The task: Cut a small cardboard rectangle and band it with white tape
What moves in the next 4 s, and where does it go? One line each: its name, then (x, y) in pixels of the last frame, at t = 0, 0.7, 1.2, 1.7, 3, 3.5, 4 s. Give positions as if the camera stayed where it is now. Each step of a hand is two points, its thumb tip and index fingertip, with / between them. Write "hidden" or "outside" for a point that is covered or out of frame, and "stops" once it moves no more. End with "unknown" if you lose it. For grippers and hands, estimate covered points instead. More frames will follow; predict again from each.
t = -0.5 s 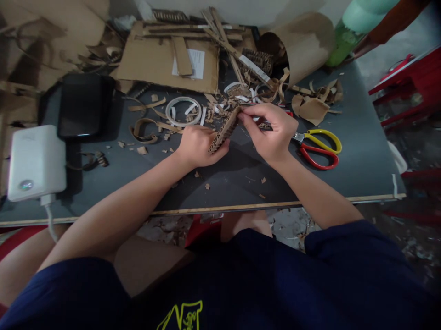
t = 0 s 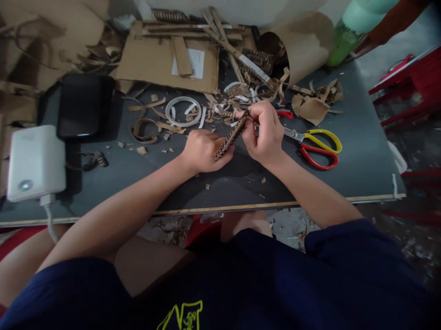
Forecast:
small corrugated cardboard rectangle: (231, 137) (225, 132) (225, 134) (219, 125) (223, 132) (222, 131) (224, 135)
left hand: (232, 148)/(218, 153) (226, 141)/(213, 145) (226, 142)/(214, 147) (224, 137)/(207, 143) (228, 142)/(216, 149) (227, 140)/(214, 147) (227, 144)/(216, 149)
right hand: (247, 124)/(242, 121) (243, 119)/(238, 116) (246, 118)/(237, 122) (235, 122)/(229, 110) (237, 125)/(233, 122) (239, 122)/(235, 118) (242, 126)/(240, 128)

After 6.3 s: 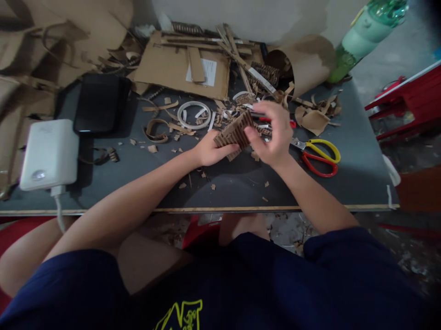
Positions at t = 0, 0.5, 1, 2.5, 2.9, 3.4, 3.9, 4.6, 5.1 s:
right hand: (249, 130)/(250, 109) (238, 137)/(240, 111) (253, 131)/(253, 115) (254, 128)/(255, 121) (255, 128)/(252, 124) (254, 128)/(250, 125) (252, 126)/(251, 119) (252, 125)/(253, 130) (260, 127)/(251, 130)

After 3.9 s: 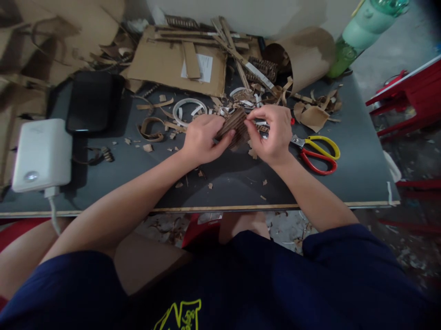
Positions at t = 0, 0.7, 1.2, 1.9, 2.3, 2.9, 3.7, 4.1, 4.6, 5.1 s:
right hand: (249, 123)/(248, 116) (249, 122)/(250, 127) (257, 124)/(248, 128) (250, 124)/(251, 111) (247, 127)/(243, 117) (251, 122)/(247, 114) (241, 124)/(238, 115) (242, 126)/(242, 110) (243, 125)/(246, 108) (244, 125)/(248, 107)

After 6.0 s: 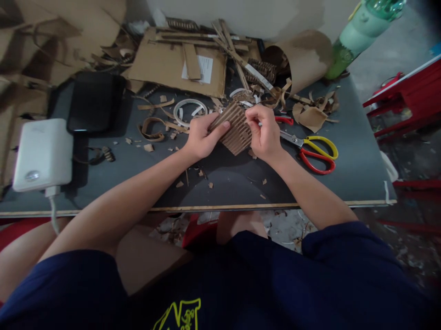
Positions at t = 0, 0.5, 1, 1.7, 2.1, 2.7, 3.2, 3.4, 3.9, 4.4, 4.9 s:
small corrugated cardboard rectangle: (233, 127) (235, 125) (231, 116) (232, 111) (233, 113) (233, 117) (233, 118) (234, 119) (234, 122) (235, 123) (233, 118)
left hand: (231, 123)/(212, 134) (229, 119)/(212, 132) (226, 115)/(212, 127) (228, 119)/(222, 121) (230, 121)/(227, 120) (229, 125)/(237, 115) (229, 126)/(235, 119) (230, 127)/(233, 123) (231, 130)/(232, 125) (232, 131)/(234, 127) (229, 126)/(221, 133)
right hand: (250, 126)/(241, 114) (262, 124)/(253, 115) (249, 119)/(255, 103) (252, 117)/(259, 100) (254, 115)/(264, 95) (254, 115)/(261, 95) (254, 115)/(262, 97) (255, 118)/(259, 98) (254, 124)/(254, 103) (253, 124)/(252, 112) (254, 122)/(254, 107)

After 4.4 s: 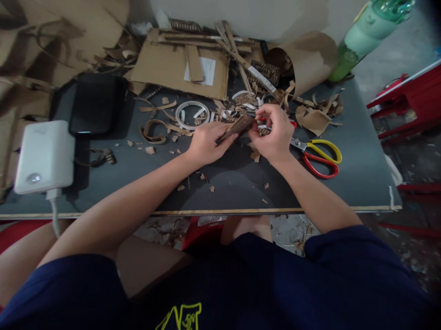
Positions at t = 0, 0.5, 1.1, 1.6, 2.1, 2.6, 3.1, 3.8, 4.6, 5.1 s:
small corrugated cardboard rectangle: (237, 126) (236, 121) (235, 122) (235, 122) (236, 123) (235, 123) (234, 122) (235, 124) (238, 118) (238, 115)
left hand: (234, 135)/(236, 130) (231, 129)/(223, 136) (233, 130)/(227, 133) (234, 132)/(231, 128) (233, 131)/(232, 127) (233, 131)/(232, 127) (234, 132)/(232, 129) (232, 131)/(235, 125) (228, 121)/(236, 116) (231, 123)/(231, 120)
right hand: (256, 127)/(255, 115) (257, 125)/(257, 111) (252, 124)/(251, 109) (253, 124)/(252, 107) (255, 124)/(255, 109) (254, 123)/(252, 113) (254, 125)/(257, 105) (253, 122)/(258, 110) (255, 124)/(261, 107) (259, 121)/(266, 106)

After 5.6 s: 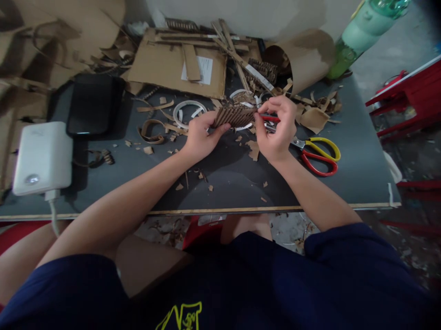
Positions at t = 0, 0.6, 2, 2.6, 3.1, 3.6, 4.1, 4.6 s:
left hand: (230, 123)/(228, 124) (228, 124)/(232, 118) (229, 126)/(234, 118) (231, 128)/(223, 132) (227, 123)/(213, 134) (230, 128)/(219, 135) (229, 126)/(225, 129) (229, 126)/(229, 125)
right hand: (258, 117)/(263, 102) (257, 118)/(262, 104) (260, 116)/(264, 106) (261, 118)/(262, 112) (267, 119)/(269, 110) (256, 118)/(260, 105) stops

